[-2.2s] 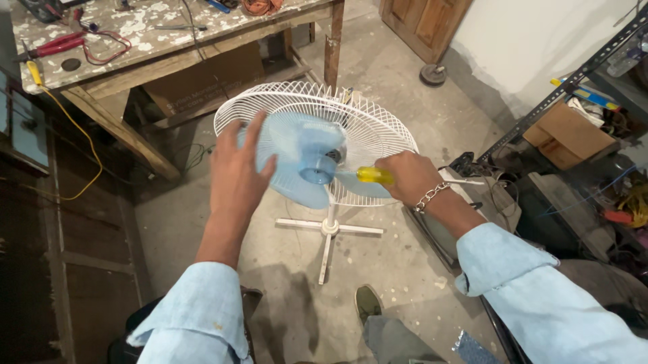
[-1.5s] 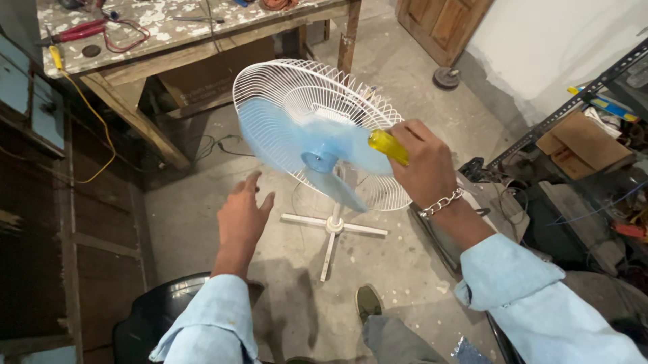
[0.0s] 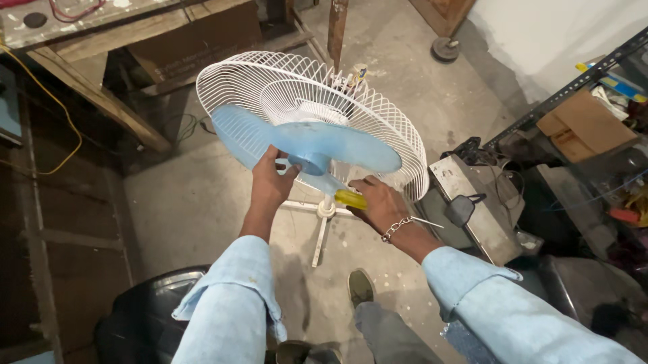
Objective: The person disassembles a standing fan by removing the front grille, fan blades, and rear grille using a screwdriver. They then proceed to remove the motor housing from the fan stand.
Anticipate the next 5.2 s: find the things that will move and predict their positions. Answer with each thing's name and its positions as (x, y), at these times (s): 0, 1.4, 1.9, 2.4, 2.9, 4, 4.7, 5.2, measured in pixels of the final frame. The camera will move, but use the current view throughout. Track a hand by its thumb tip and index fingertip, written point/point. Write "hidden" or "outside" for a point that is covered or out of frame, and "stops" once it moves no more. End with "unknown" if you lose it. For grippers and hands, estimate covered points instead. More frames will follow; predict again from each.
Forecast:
yellow-handled screwdriver: (358, 202) (346, 216) (323, 194) (431, 95) outside (591, 294) (536, 259) (532, 262)
blue three-blade fan propeller: (308, 162) (277, 206) (168, 187) (159, 109) (585, 25) (529, 221) (492, 212) (484, 206)
left hand: (302, 166)/(289, 143) (288, 193)/(279, 195) (170, 185)/(169, 165) (175, 126)/(129, 99) (474, 96)/(444, 49) (460, 204)/(446, 200) (439, 198)/(433, 191) (447, 200)/(442, 188)
right hand: (340, 202)/(341, 179) (341, 233)/(328, 210) (312, 193)/(303, 181) (379, 93)/(383, 115) outside (572, 287)/(577, 295) (521, 254)/(522, 263) (518, 255)/(525, 268)

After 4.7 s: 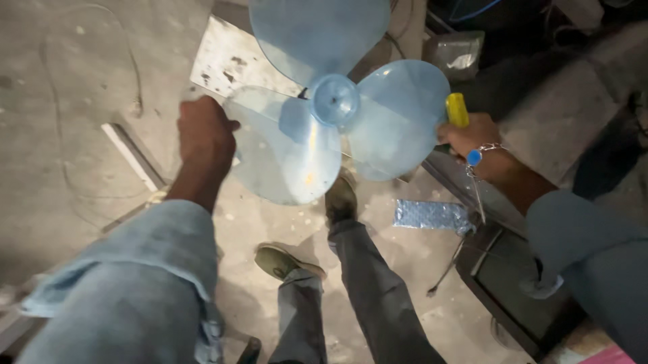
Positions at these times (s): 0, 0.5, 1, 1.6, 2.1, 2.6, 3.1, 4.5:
yellow-handled screwdriver: (459, 117) (454, 122) (337, 135) hidden hidden hidden hidden hidden
blue three-blade fan propeller: (334, 101) (307, 98) stops
left hand: (239, 122)/(221, 115) (255, 117)/(233, 93) (274, 156)/(247, 139) outside unknown
right hand: (430, 124)/(437, 134) (428, 123)/(446, 137) (315, 152)/(309, 144) unknown

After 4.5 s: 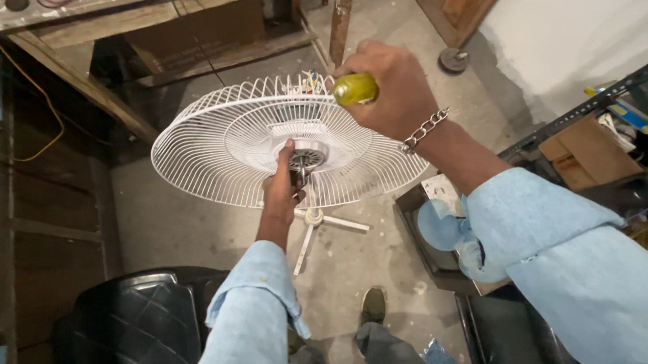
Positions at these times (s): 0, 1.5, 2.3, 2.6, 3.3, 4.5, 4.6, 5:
yellow-handled screwdriver: (359, 89) (360, 88) (359, 87) (354, 88) (359, 87) (355, 91) (356, 93) (368, 168)
white plastic lock ring: (303, 156) (301, 158) (304, 159) (308, 161) (311, 169) (329, 185) (333, 187) (342, 200)
left hand: (291, 137)/(304, 162) (325, 140)/(273, 159) (328, 144)/(269, 160) (266, 144)/(324, 145) (271, 156)/(322, 159) (315, 168)/(333, 179) (325, 169)/(341, 184) (331, 166)/(351, 189)
right hand: (339, 93)/(340, 80) (330, 92)/(340, 77) (329, 91)/(338, 74) (325, 92)/(336, 70) (326, 93)/(334, 72) (329, 102)/(335, 76) (335, 106)/(341, 68) (350, 143)/(357, 101)

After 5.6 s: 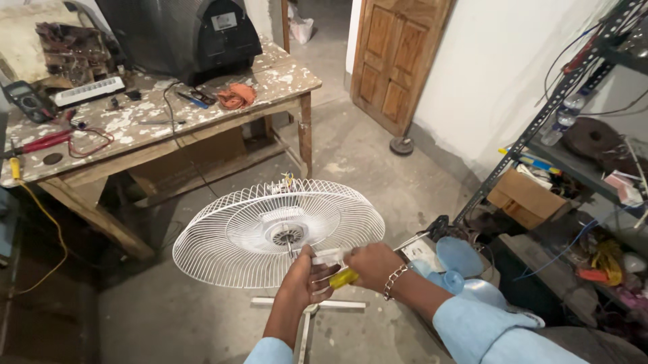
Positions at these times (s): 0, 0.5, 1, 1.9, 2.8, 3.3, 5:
yellow-handled screwdriver: (348, 276) (376, 294) (447, 287) (491, 330) (466, 312) (467, 284) (425, 122)
white plastic lock ring: (328, 260) (365, 287) (443, 294) (471, 318) (453, 295) (462, 272) hidden
left hand: (314, 237)/(333, 260) (360, 258)/(368, 284) (413, 293)/(410, 292) (453, 324)/(437, 311) (444, 310)/(436, 308) (423, 295)/(417, 295) unknown
right hand: (349, 282)/(348, 263) (380, 301)/(375, 284) (429, 298)/(434, 289) (474, 328)/(479, 342) (454, 309)/(459, 323) (455, 283)/(455, 289) (537, 55)/outside

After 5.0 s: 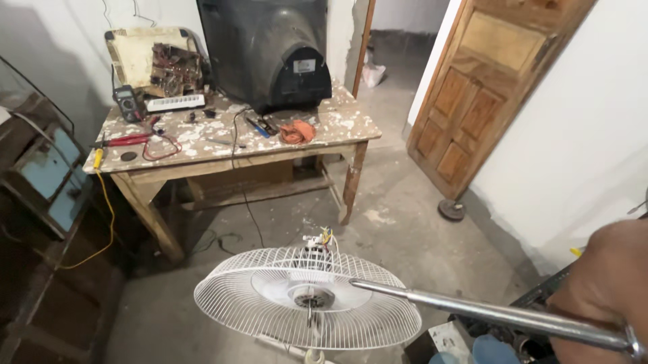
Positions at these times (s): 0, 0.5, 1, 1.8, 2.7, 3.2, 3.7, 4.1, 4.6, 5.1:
yellow-handled screwdriver: (537, 322) (437, 348) (339, 312) (346, 344) hidden hidden hidden (372, 345) (340, 352) (333, 319)
right hand: outside outside/(625, 158) (287, 328)/(291, 295) (333, 351)/(338, 336) unknown

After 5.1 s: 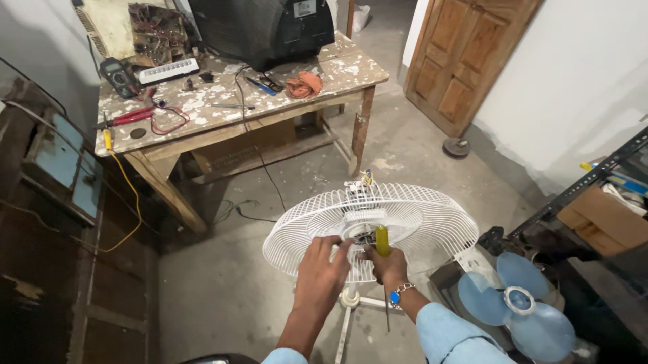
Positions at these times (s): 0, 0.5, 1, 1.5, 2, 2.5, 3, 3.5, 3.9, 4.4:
yellow-handled screwdriver: (383, 248) (384, 247) (389, 242) (423, 255) (564, 277) outside outside outside outside outside
white wire rear fan grille: (368, 233) (369, 233) (373, 234) (381, 244) (446, 235) (514, 287) outside outside outside outside
left hand: (346, 261)/(350, 239) (349, 217)/(337, 189) (338, 208)/(336, 211) (314, 209)/(307, 202) (334, 206)/(332, 213) (407, 234)/(401, 243) (485, 293)/(477, 290) outside/(516, 346) outside outside/(539, 362)
right hand: (360, 240)/(363, 252) (360, 237)/(361, 246) (362, 231)/(361, 238) (408, 247)/(413, 247) (549, 269)/(571, 257) outside outside outside outside outside

